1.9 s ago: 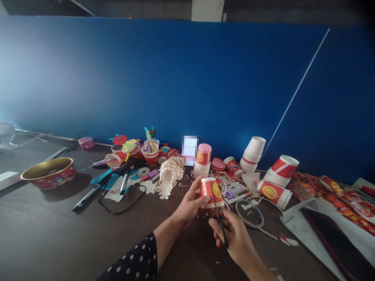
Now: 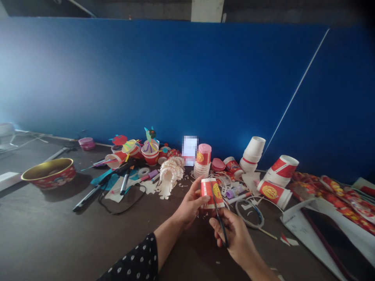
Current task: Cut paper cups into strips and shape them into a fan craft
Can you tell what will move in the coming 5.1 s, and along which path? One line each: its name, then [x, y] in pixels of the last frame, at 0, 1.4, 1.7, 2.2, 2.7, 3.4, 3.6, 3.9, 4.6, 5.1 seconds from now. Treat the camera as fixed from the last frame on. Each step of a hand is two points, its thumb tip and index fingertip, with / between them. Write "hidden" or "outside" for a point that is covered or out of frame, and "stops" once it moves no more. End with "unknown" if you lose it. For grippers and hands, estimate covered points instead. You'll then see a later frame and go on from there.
red and white paper cup: [212, 194] [207, 187] [204, 184] [207, 187] stops
left hand: [211, 197]/[204, 176] [209, 203]/[199, 173] [206, 199]/[195, 171] [209, 204]/[199, 172] stops

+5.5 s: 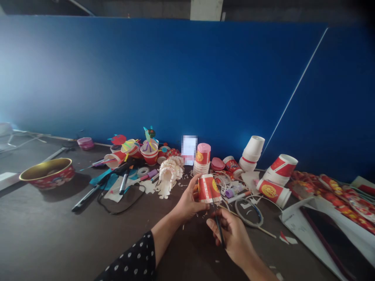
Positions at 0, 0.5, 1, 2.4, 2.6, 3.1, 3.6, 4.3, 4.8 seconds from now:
red and white paper cup: [209, 189] [208, 189] [209, 189] [212, 192] [212, 192] [212, 192] [210, 189] [204, 184] [202, 184]
left hand: [210, 208]/[201, 174] [211, 209]/[201, 174] [211, 208]/[201, 173] [215, 213]/[205, 175] [214, 213]/[204, 175] [212, 212]/[205, 175] [212, 209]/[202, 174] [208, 200]/[195, 172] [206, 197]/[193, 172]

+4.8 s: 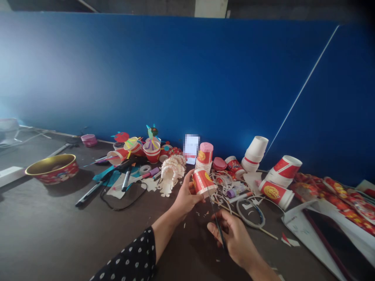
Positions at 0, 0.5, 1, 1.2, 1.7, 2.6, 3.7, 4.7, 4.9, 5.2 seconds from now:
red and white paper cup: [203, 183] [207, 186] [208, 187] [208, 188] [208, 187] [207, 187] [212, 191] stops
left hand: [208, 197]/[195, 171] [208, 205]/[201, 173] [210, 204]/[201, 173] [210, 204]/[201, 173] [211, 203]/[201, 172] [209, 204]/[200, 172] [215, 209]/[206, 176] [214, 210]/[207, 178] stops

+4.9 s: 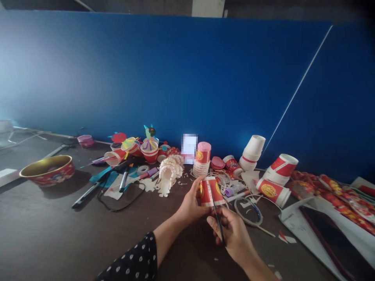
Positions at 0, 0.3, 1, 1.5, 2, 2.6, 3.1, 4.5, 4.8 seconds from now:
red and white paper cup: [211, 191] [211, 192] [211, 192] [212, 191] [212, 190] [203, 194] [195, 188] [199, 189] [198, 189]
black-handled scissors: [216, 213] [217, 213] [217, 213] [220, 213] [222, 213] [215, 215] [212, 221] stops
left hand: [212, 211]/[205, 178] [213, 211]/[206, 178] [215, 212]/[206, 178] [217, 211]/[205, 176] [207, 194]/[210, 178] [199, 182]/[204, 182] [190, 176]/[192, 172] [195, 178]/[194, 174] [195, 179]/[194, 175]
right hand: [206, 217]/[209, 220] [207, 218]/[210, 221] [207, 218]/[214, 225] [210, 217]/[217, 222] [213, 215]/[215, 222] [208, 223]/[210, 222] [204, 229]/[206, 225] [204, 225]/[208, 224] [204, 225]/[208, 225]

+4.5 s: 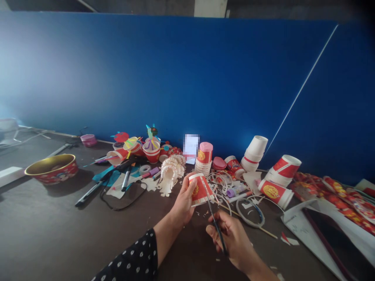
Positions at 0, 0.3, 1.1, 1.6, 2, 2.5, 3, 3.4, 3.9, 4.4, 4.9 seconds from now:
red and white paper cup: [200, 190] [200, 190] [200, 190] [201, 190] [205, 193] stops
left hand: [197, 179]/[195, 174] [197, 179]/[196, 175] [198, 178]/[195, 175] [198, 179]/[196, 176] [204, 182]/[202, 180] [204, 183]/[202, 180] [203, 183]/[202, 180] [205, 184]/[204, 180] [206, 184]/[204, 182] [205, 183]/[204, 181] [202, 182]/[205, 181]
right hand: [206, 226]/[209, 225] [205, 225]/[210, 225] [204, 225]/[208, 227] [206, 226]/[210, 226] [208, 222]/[210, 223] [208, 222]/[211, 224] [208, 221]/[210, 225] [208, 221]/[210, 223] [208, 220]/[210, 223] stops

